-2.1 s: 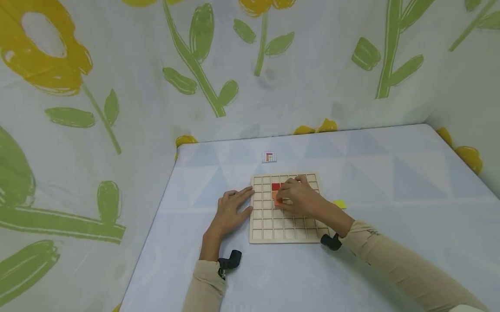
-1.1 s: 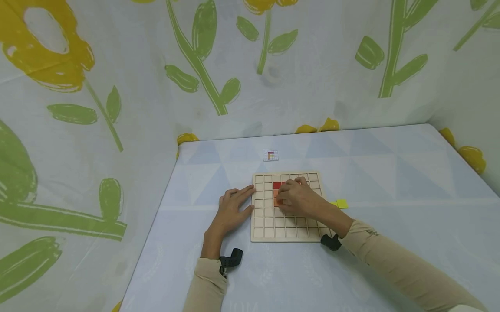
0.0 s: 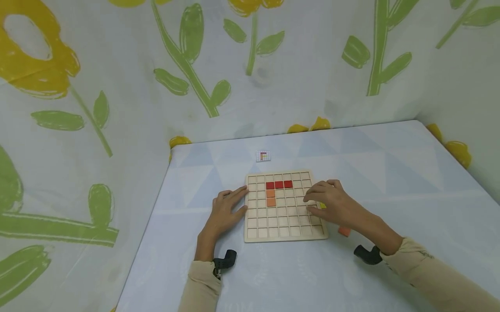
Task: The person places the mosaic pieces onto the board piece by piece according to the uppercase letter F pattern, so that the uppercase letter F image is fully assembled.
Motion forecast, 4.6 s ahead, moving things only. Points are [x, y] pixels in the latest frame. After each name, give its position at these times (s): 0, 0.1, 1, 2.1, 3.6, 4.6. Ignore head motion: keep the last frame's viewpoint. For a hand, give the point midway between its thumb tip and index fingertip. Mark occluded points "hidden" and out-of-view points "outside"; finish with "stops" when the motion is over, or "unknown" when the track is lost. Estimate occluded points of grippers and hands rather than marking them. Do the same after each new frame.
orange square tile: hidden hidden [346, 223] [344, 222] [318, 205] [290, 202]
right hand: [306, 208] [310, 208] [336, 214] [344, 224] [318, 210] [290, 206]

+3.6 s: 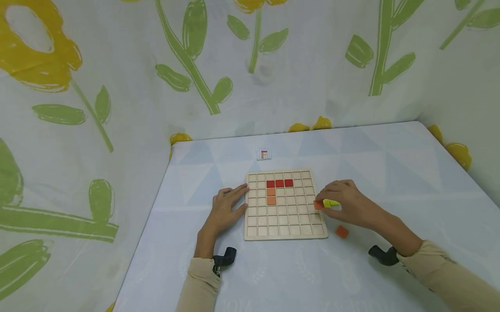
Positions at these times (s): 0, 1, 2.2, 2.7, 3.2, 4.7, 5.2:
orange square tile: [319, 205] [291, 201] [274, 209] stops
right hand: [319, 209] [291, 205] [272, 212] [271, 212] [271, 214] [322, 215] [337, 225]

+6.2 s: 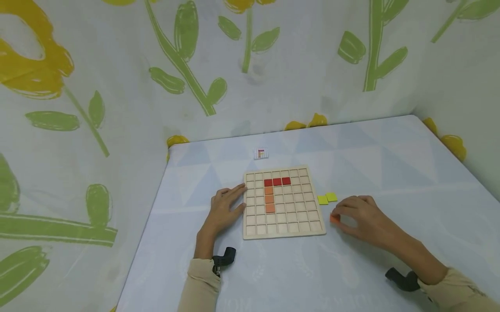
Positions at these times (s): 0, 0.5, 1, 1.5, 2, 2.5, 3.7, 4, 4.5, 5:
orange square tile: [334, 219] [316, 214] [302, 209] [290, 206] [284, 208] [274, 213] [272, 218] stops
right hand: [335, 223] [316, 218] [302, 215] [290, 211] [283, 212] [272, 216] [269, 222] [272, 222] [290, 207] [316, 198]

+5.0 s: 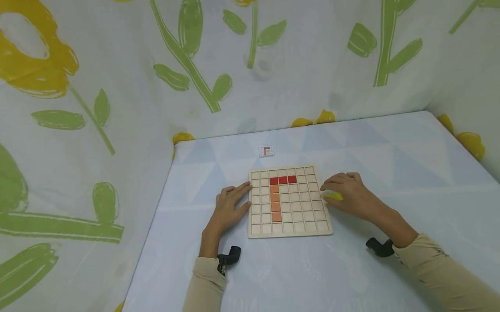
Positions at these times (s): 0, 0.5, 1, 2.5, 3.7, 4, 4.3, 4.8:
yellow square tile: [329, 198] [329, 198] [329, 200] [310, 190] [285, 197] stops
right hand: [323, 197] [332, 200] [331, 202] [311, 192] [286, 199] stops

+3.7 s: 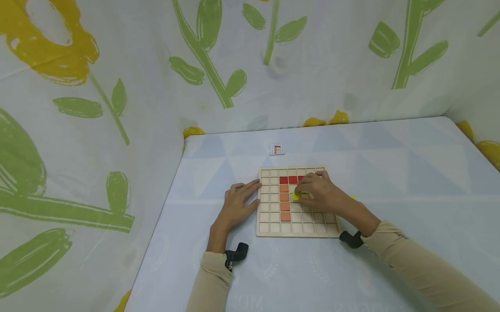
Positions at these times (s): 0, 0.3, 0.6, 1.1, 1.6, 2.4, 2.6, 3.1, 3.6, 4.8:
yellow square tile: [353, 198] [353, 198] [353, 198] [353, 198] [353, 198] [353, 198] [353, 198] [353, 198] [352, 200] [339, 197]
right hand: [297, 199] [295, 200] [295, 200] [295, 200] [305, 199] [331, 200] [337, 201] [347, 202] [352, 201] [340, 199]

